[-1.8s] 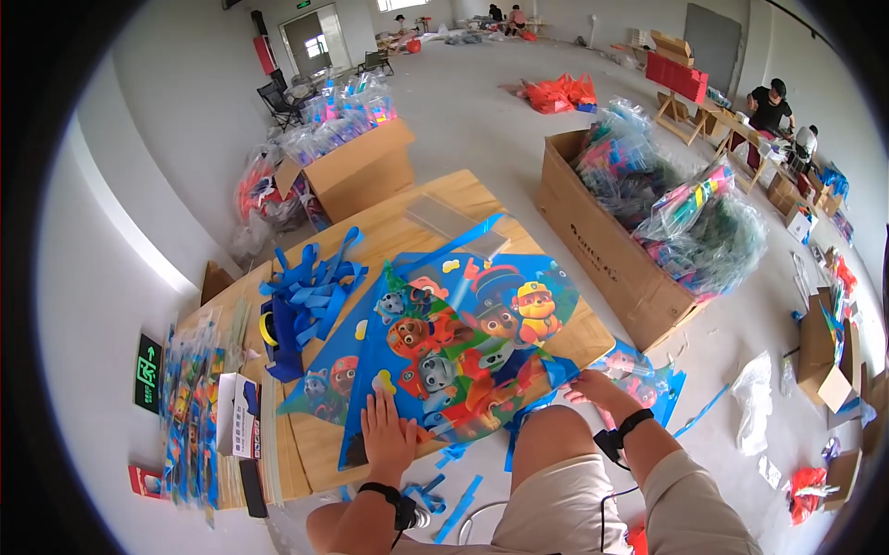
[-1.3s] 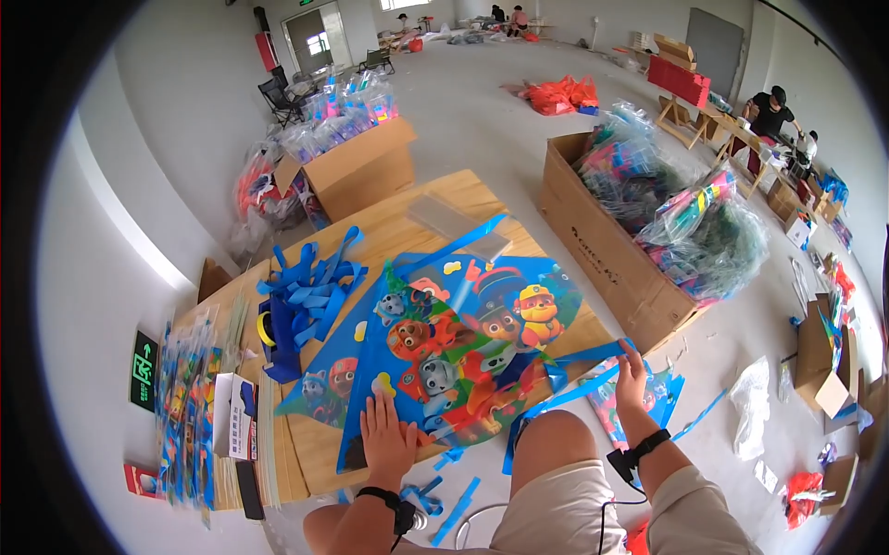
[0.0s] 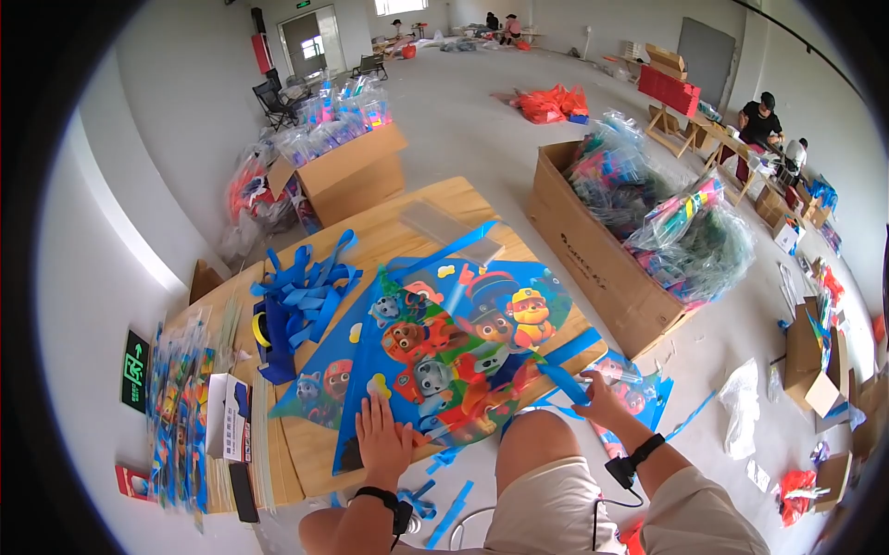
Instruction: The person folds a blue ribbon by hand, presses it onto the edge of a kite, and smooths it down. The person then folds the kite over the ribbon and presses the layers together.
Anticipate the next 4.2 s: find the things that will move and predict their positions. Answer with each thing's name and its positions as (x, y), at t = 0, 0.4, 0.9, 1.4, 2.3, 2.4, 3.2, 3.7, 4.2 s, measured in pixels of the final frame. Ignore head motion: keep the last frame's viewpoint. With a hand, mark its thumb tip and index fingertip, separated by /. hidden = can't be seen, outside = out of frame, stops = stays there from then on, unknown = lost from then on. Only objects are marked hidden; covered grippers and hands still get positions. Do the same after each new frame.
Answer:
long blue ribbon: (564, 377) (577, 361) (579, 348) stops
right hand: (574, 409)/(584, 376) (614, 376)/(613, 359) (620, 320)/(621, 320) (514, 388)/(501, 357) (509, 388)/(511, 350) stops

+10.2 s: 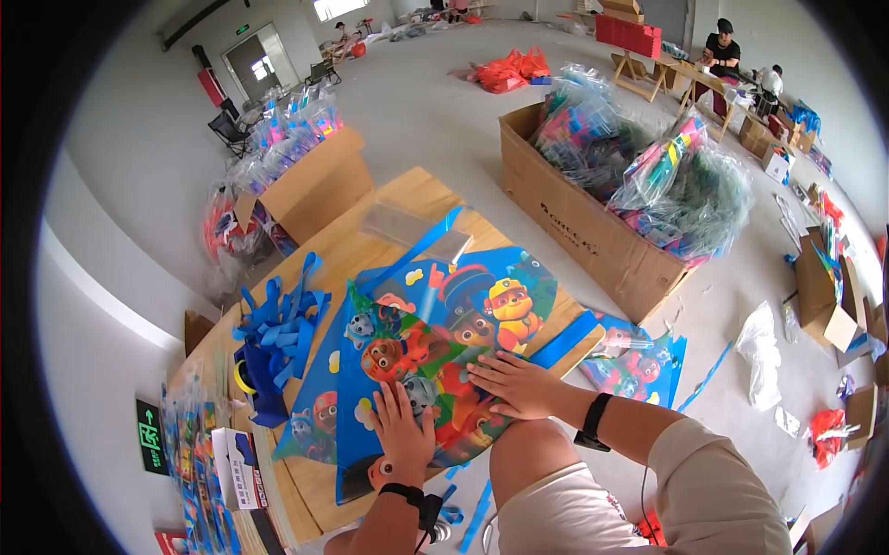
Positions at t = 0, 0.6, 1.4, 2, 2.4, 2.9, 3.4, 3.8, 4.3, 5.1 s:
long blue ribbon: (564, 341) (564, 341) (564, 341) (563, 342) (562, 342) (571, 334) (470, 357) (452, 406) (453, 401) (523, 341)
left hand: (427, 410)/(398, 384) (455, 404)/(434, 374) (471, 403)/(447, 375) unknown
right hand: (491, 410)/(471, 376) (493, 411)/(473, 377) (617, 335)/(602, 347) (601, 311)/(591, 314) (600, 309)/(595, 315) (610, 294)/(614, 296) (446, 411)/(441, 398) (489, 390)/(477, 372) (482, 408)/(477, 369) (485, 428)/(484, 391)

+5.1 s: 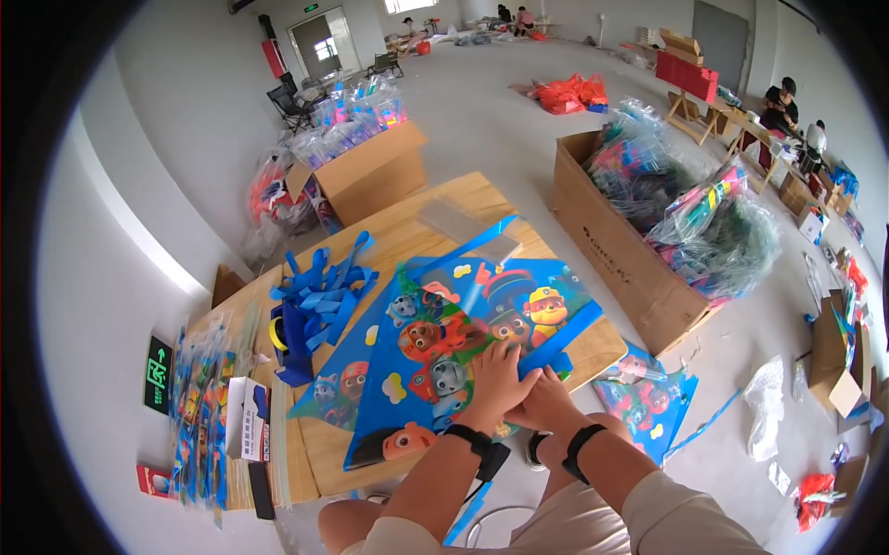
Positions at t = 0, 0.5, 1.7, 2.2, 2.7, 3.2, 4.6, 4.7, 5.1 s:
long blue ribbon: (556, 343) (570, 331) (405, 429) (409, 433) (407, 438) (410, 439) (416, 432) (418, 431) (409, 438)
left hand: (534, 374)/(519, 348) (550, 354)/(540, 336) (306, 461)/(306, 458) (306, 465)/(307, 465) (301, 468)/(308, 468) (297, 469)/(303, 471) (409, 437)/(394, 410) (406, 438)/(392, 413) (387, 455)/(368, 435)
right hand: (506, 417)/(510, 384) (505, 406)/(505, 372) (514, 387)/(508, 361) (521, 377)/(511, 353) (523, 384)/(510, 357) unknown

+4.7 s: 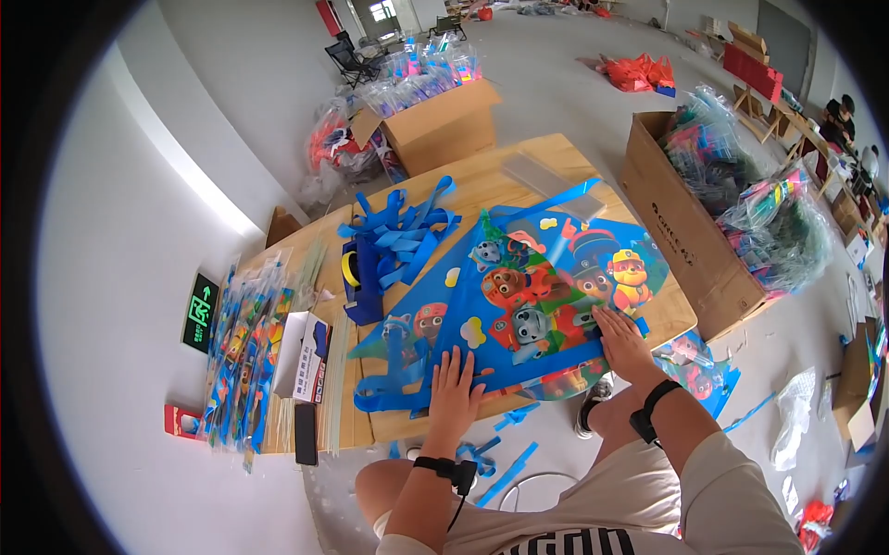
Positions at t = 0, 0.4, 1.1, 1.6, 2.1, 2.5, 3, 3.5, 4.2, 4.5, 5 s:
left hand: (481, 384)/(471, 356) (458, 401)/(442, 378) (430, 412)/(410, 402) (423, 401)/(405, 401) (425, 406)/(408, 401) (425, 410)/(409, 404) (489, 376)/(487, 351) (494, 378)/(483, 350) (475, 383)/(454, 355) stops

